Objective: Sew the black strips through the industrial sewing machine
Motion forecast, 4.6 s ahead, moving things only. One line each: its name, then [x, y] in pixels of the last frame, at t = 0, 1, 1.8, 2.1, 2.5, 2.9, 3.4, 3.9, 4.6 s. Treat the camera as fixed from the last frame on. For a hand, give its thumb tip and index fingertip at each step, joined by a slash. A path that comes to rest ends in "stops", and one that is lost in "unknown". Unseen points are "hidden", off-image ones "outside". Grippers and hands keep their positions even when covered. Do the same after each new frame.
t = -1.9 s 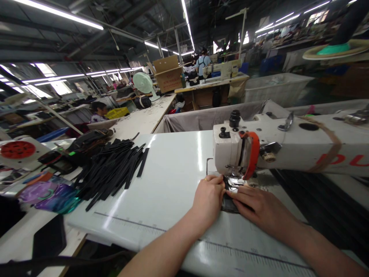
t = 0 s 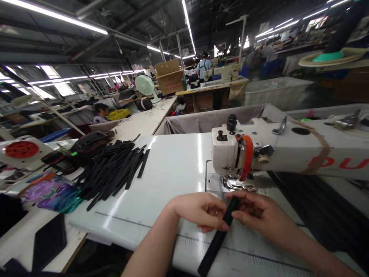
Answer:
black fabric strip: [220, 235] [137, 173] stops
black fabric strip: hidden [279, 181] [242, 220] [233, 218] [223, 206] [225, 205] [227, 208] [228, 207] [225, 191]
left hand: [229, 234]/[217, 226] [186, 167]/[190, 164] [231, 194]/[222, 199] [216, 183]/[211, 187] [216, 186]/[219, 183] [224, 194]/[220, 194] [225, 193]/[225, 197] [224, 191]/[227, 194] [223, 190]/[226, 195]
right hand: [231, 212]/[225, 198] [278, 184]/[281, 186] [241, 207]/[233, 204] [235, 225]/[227, 215] [244, 217]/[221, 206] [235, 214]/[225, 208] [234, 212]/[226, 205] [235, 209]/[227, 203] [237, 206]/[228, 206]

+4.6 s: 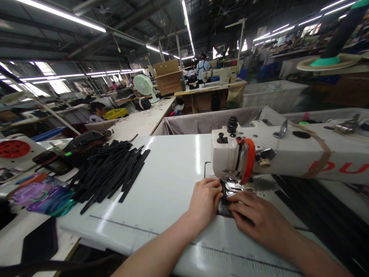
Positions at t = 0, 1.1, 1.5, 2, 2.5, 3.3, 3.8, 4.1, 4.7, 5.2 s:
black fabric strip: [224, 194] [223, 186] [224, 186] [223, 185] [216, 169] [216, 169] [206, 172] [223, 203] [213, 227] [232, 233]
left hand: [222, 193]/[225, 197] [223, 192]/[225, 197] [223, 191]/[224, 197] [224, 191]/[225, 197] [222, 194]/[221, 196] [218, 193]/[219, 197] [214, 180]/[216, 179] [224, 207]/[218, 205] [235, 215]/[228, 213] [226, 200]/[219, 195]
right hand: [236, 209]/[227, 209] [235, 204]/[223, 196] [235, 203]/[223, 196] [235, 203]/[225, 198] [235, 209]/[226, 204] [234, 207]/[225, 204] [236, 209]/[225, 209] [233, 205]/[228, 203] [236, 212]/[234, 210] [240, 224]/[219, 214]

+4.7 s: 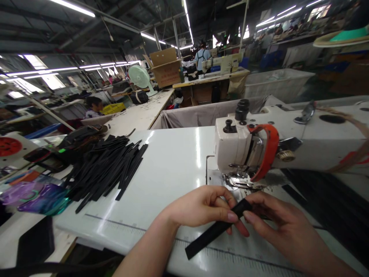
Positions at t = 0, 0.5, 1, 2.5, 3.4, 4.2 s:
black fabric strip: [218, 229] [238, 233] [234, 229] [230, 201] [227, 183] [227, 180]
left hand: [245, 218]/[236, 213] [230, 196]/[222, 191] [228, 190]/[229, 195] [225, 186]/[229, 193] [227, 186]/[231, 194] [229, 185]/[229, 190]
right hand: [244, 212]/[241, 209] [248, 223]/[223, 212] [250, 220]/[227, 207] [244, 218]/[234, 224] [246, 202]/[229, 194] [245, 201]/[229, 191]

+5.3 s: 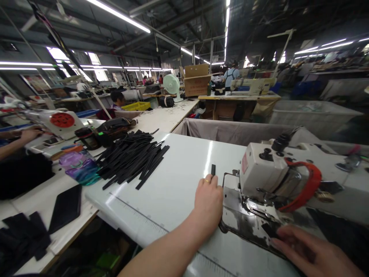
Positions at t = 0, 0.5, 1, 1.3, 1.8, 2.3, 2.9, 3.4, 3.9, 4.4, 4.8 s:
black fabric strip: [213, 177] [213, 186] [213, 186] [213, 186] [213, 186] [213, 186] [213, 186] [213, 186] [213, 186] [214, 178] [168, 172]
black fabric strip: [276, 237] [251, 231] [248, 238] [246, 236] [248, 239] [245, 218] [244, 203] [244, 202] [245, 202] [243, 200] [241, 199]
left hand: [222, 195]/[223, 197] [242, 203]/[240, 205] [243, 212]/[241, 218] [242, 211]/[241, 218] [241, 211]/[244, 220] [241, 208]/[244, 217] [244, 210]/[246, 218] [243, 210]/[243, 212] [243, 211]/[242, 210] [218, 187]/[222, 186] [225, 187]/[232, 184]
right hand: [271, 241]/[273, 239] [266, 247]/[249, 234] [264, 242]/[244, 227] [262, 243]/[243, 227] [259, 240]/[244, 226] [260, 245]/[249, 245] [258, 226]/[247, 214] [257, 227]/[246, 213] [258, 228]/[246, 214] stops

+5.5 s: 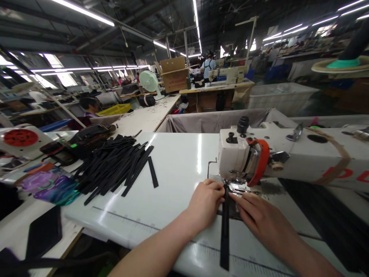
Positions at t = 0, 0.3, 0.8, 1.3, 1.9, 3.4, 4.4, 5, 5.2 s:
black fabric strip: [225, 225] [231, 226] [231, 227] [232, 227] [229, 203] [222, 182] [185, 177] stops
black fabric strip: hidden hidden hidden hidden hidden [288, 187] [239, 226] [231, 231] [231, 232]
left hand: [224, 197]/[227, 198] [227, 197]/[231, 201] [227, 197]/[229, 197] [225, 194]/[229, 198] [227, 191]/[229, 193] [236, 192]/[226, 176] [239, 194]/[233, 198] [227, 193]/[227, 199] [227, 191]/[228, 199]
right hand: [242, 206]/[231, 196] [243, 206]/[232, 196] [243, 206]/[231, 196] [244, 207]/[230, 196] [239, 224]/[234, 229] [284, 196]/[283, 198] [245, 215]/[235, 208] [243, 215]/[225, 202] [242, 214]/[224, 200]

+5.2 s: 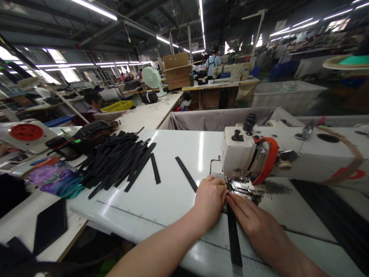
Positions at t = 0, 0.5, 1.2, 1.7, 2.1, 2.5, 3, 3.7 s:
black fabric strip: [233, 229] [234, 228] [233, 217] [230, 196] [230, 187] [230, 187] [230, 185] [228, 187]
left hand: [229, 189]/[230, 197] [230, 188]/[231, 197] [227, 186]/[229, 195] [226, 188]/[230, 194] [228, 187]/[230, 196] [229, 187]/[229, 196] [229, 185]/[229, 195] [190, 166]/[195, 161]
right hand: [245, 212]/[226, 198] [243, 209]/[227, 197] [245, 204]/[229, 197] [244, 208]/[233, 211] [244, 200]/[231, 195] [245, 201]/[232, 194] [245, 201]/[232, 193] [246, 202]/[234, 198]

